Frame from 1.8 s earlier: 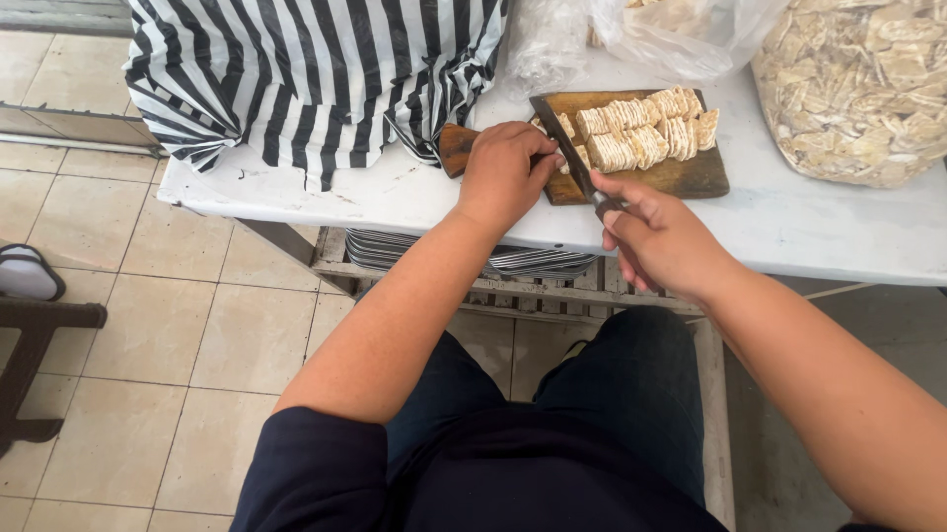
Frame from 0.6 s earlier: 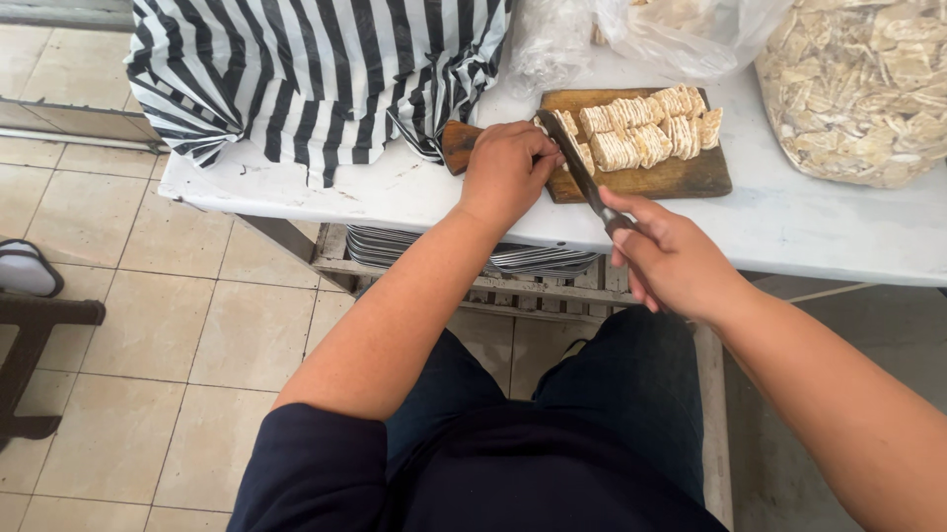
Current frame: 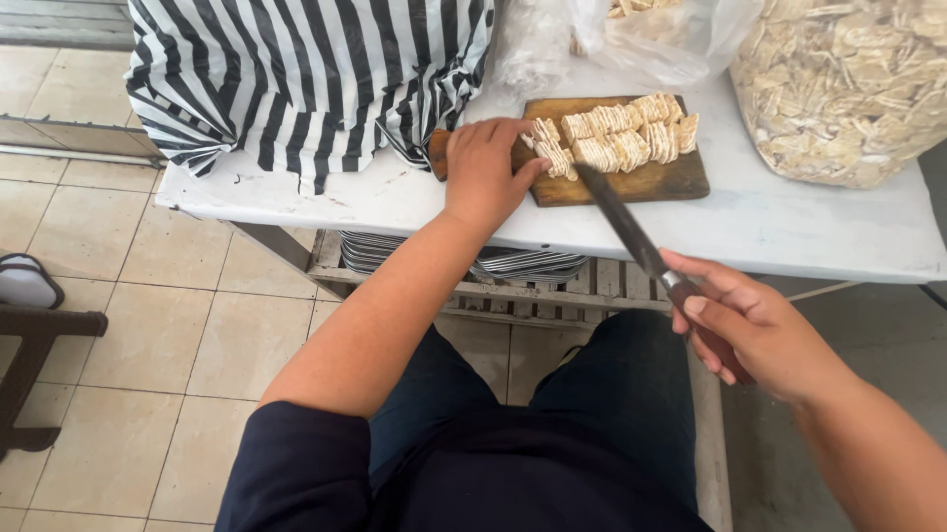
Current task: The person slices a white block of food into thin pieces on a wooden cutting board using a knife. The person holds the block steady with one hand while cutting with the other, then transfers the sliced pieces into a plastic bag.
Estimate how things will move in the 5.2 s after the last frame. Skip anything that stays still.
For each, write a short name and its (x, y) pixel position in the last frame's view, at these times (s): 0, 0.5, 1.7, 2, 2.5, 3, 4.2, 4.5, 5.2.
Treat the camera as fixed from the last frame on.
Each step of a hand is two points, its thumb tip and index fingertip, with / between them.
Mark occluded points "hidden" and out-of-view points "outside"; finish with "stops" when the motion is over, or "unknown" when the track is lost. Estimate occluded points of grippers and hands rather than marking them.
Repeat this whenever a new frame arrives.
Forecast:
knife with wooden handle: (653, 262) (724, 193) (762, 195) (772, 195) (806, 190) (835, 170) (688, 18) (691, 20) (717, 34)
wooden cutting board: (601, 154) (601, 154) (611, 146) (611, 158) (625, 149) outside outside outside (583, 153)
batch of thin tempeh slices: (616, 136) (616, 136) (629, 124) (633, 136) (649, 119) outside outside outside outside
left hand: (545, 163)/(528, 126) (533, 156)/(540, 119) (512, 174)/(492, 140) (519, 188)/(496, 151) (516, 186)/(484, 141) (540, 29)/outside outside outside (500, 169)/(472, 133)
right hand: (691, 303)/(664, 257) (744, 256)/(739, 200) (774, 253)/(773, 203) (782, 250)/(782, 202) (820, 259)/(820, 203) (851, 242)/(848, 181) (724, 33)/(695, 8) (723, 32)/(700, 10) (750, 79)/(737, 65)

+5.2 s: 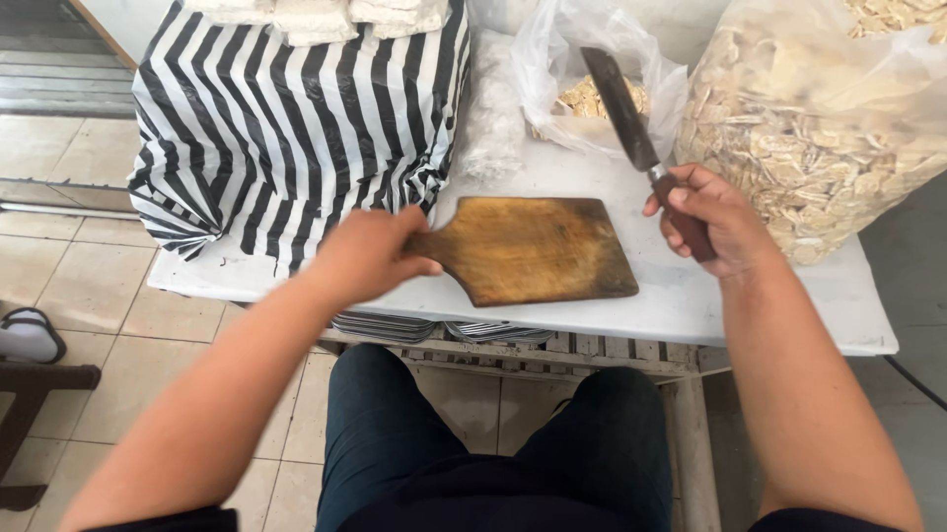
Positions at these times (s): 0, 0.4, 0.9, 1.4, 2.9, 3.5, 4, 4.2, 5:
knife with wooden handle: (644, 151) (656, 84) (671, 81) (673, 77) (669, 87) (667, 87) stops
wooden cutting board: (527, 250) (550, 257) (558, 252) stops
left hand: (439, 271)/(417, 235) (462, 275)/(454, 239) (581, 103)/(606, 86) (604, 141)/(617, 118) (587, 96)/(594, 74) (587, 89)/(596, 74) (585, 158)/(588, 108) (582, 148)/(582, 108) (576, 109)/(578, 99)
right hand: (675, 193)/(665, 177) (673, 144)/(674, 119) (685, 149)/(688, 118) (692, 143)/(690, 115) (688, 147)/(685, 121) (686, 149)/(683, 121) stops

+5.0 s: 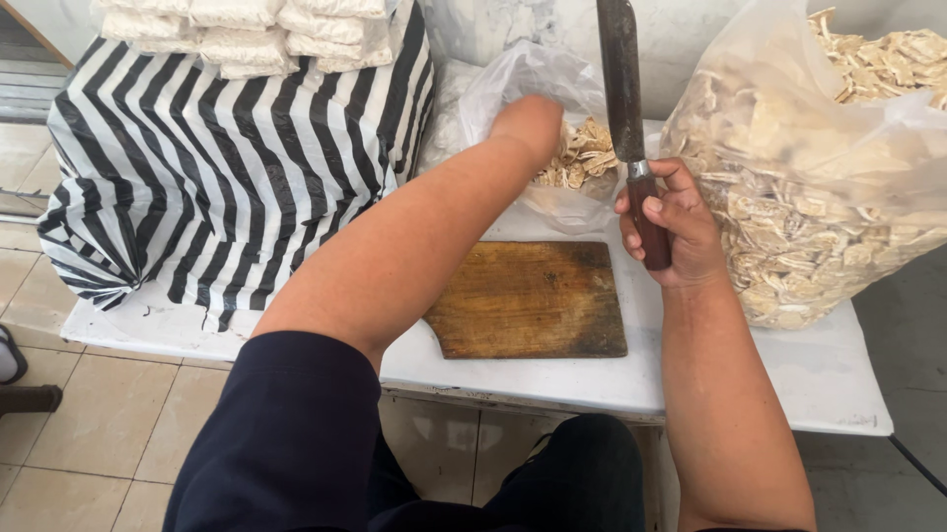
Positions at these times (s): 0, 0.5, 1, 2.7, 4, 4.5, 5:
knife with wooden handle: (629, 130) (628, 132) (627, 134) (619, 134) (616, 318) (603, 309) (550, 343)
white tempeh block: hidden hidden hidden (410, 66) (466, 291) (505, 308) (506, 311)
left hand: (547, 138)/(551, 127) (569, 151)/(572, 136) (569, 146)/(568, 149) (347, 53)/(354, 57) (428, 309)/(420, 312) (465, 305)/(476, 259) (515, 369)/(483, 281)
right hand: (650, 201)/(650, 167) (651, 202)/(649, 169) (651, 203)/(655, 168) (643, 200)/(643, 165) (630, 392)/(639, 354) (609, 368)/(622, 335) (571, 418)/(578, 361)

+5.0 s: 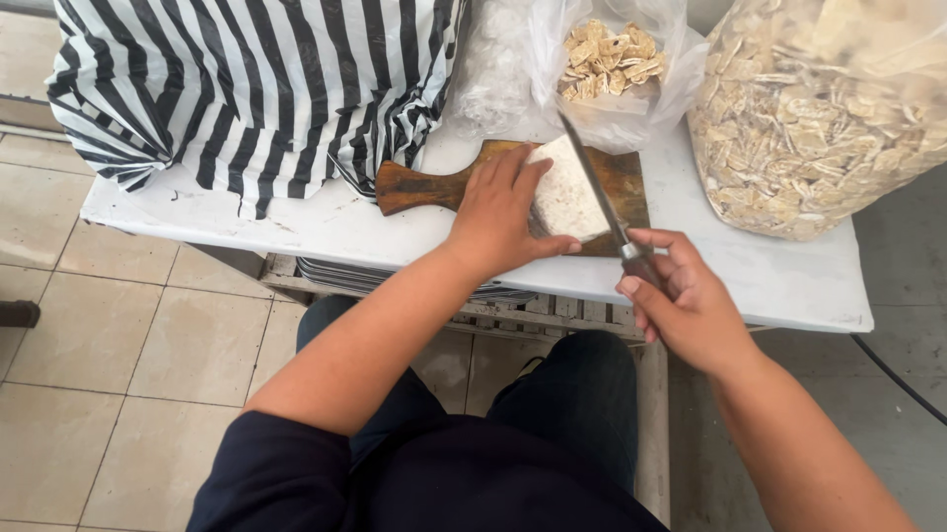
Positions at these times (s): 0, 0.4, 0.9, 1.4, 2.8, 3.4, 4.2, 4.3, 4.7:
knife with wooden handle: (611, 222) (601, 232) (596, 228) (596, 226) (589, 203) (594, 211) (596, 228) (589, 218) (599, 242)
left hand: (575, 248)/(545, 164) (572, 244)/(550, 170) (573, 242)/(544, 161) (566, 237)/(554, 174) (566, 239)/(553, 179) stops
right hand: (631, 287)/(635, 239) (622, 282)/(621, 250) (621, 280)/(617, 254) (619, 280)/(616, 250) (602, 236)/(605, 214) (609, 246)/(608, 227) (607, 267)/(607, 243) (598, 256)/(598, 230) (611, 281)/(610, 251)

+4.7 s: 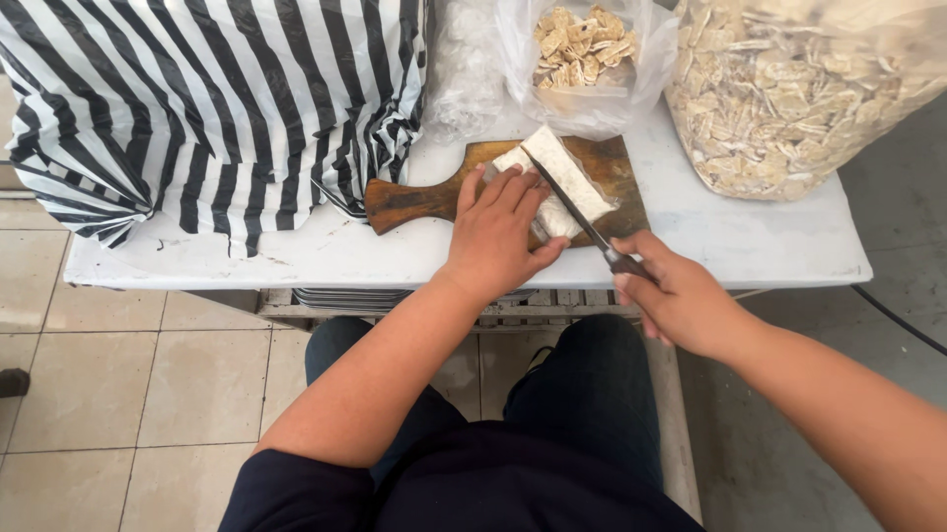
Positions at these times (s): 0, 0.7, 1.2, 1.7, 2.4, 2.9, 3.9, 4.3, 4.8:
knife with wooden handle: (598, 241) (576, 210) (687, 319) (619, 139) (662, 101) (700, 104) (711, 111) (678, 108) (672, 108)
white tempeh block: (559, 183) (553, 179) (558, 181) (549, 176) (587, 176) (599, 188) (612, 183) (597, 201) (590, 174)
clear plastic wrapper: hidden hidden hidden hidden hidden hidden (576, 166) (554, 199) hidden
left hand: (563, 241)/(546, 187) (563, 240)/(543, 185) (557, 238)/(539, 179) (549, 204)/(512, 140) (600, 176)/(565, 141) (605, 165)/(593, 149) (478, 152)/(487, 136) (512, 146)/(491, 122) (617, 220)/(577, 134)
right hand: (614, 277)/(609, 248) (596, 252)/(587, 224) (722, 354)/(704, 328) (609, 216)/(620, 196) (612, 183)/(631, 164) (625, 184)/(650, 164) (629, 176)/(659, 159) (609, 187)/(636, 164) (609, 178)/(629, 162)

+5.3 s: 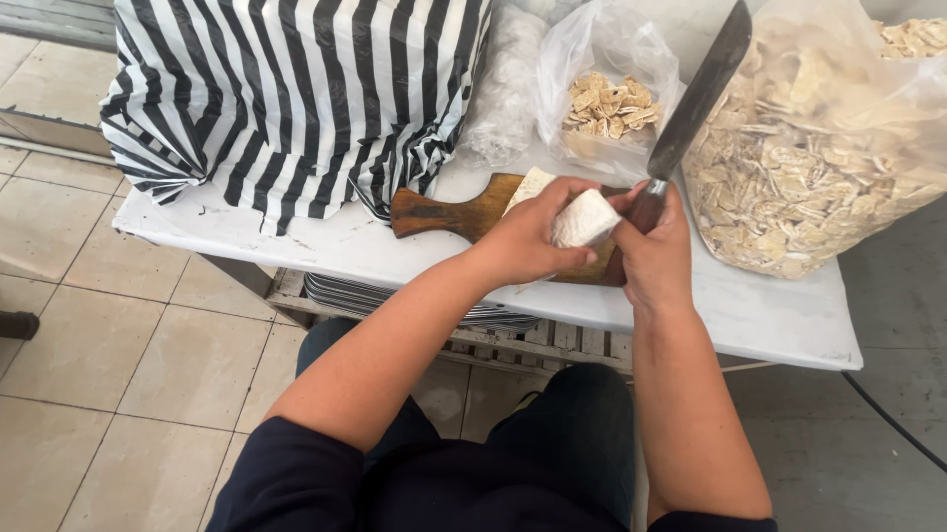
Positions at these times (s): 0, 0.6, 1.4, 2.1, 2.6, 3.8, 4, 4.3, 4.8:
knife with wooden handle: (678, 136) (715, 160) (706, 156) (737, 161) (712, 187) (722, 192) stops
white tempeh block: (586, 219) (576, 197) (594, 224) (600, 223) (592, 222) stops
clear plastic wrapper: hidden (592, 233) (584, 267) (482, 229) (493, 209) (511, 115) (517, 112) (524, 105) (524, 105)
left hand: (591, 259)/(591, 190) (580, 232)/(563, 173) (583, 271)/(588, 261) (474, 238)/(458, 213) (491, 223)/(481, 207) (493, 116)/(508, 107) (503, 146)/(510, 134) (504, 141)/(512, 133) (509, 126)/(522, 113)
right hand: (609, 216)/(634, 194) (619, 215)/(656, 202) (624, 214)/(653, 206) (651, 203)/(680, 201) (639, 228)/(662, 225) (641, 233)/(668, 232) stops

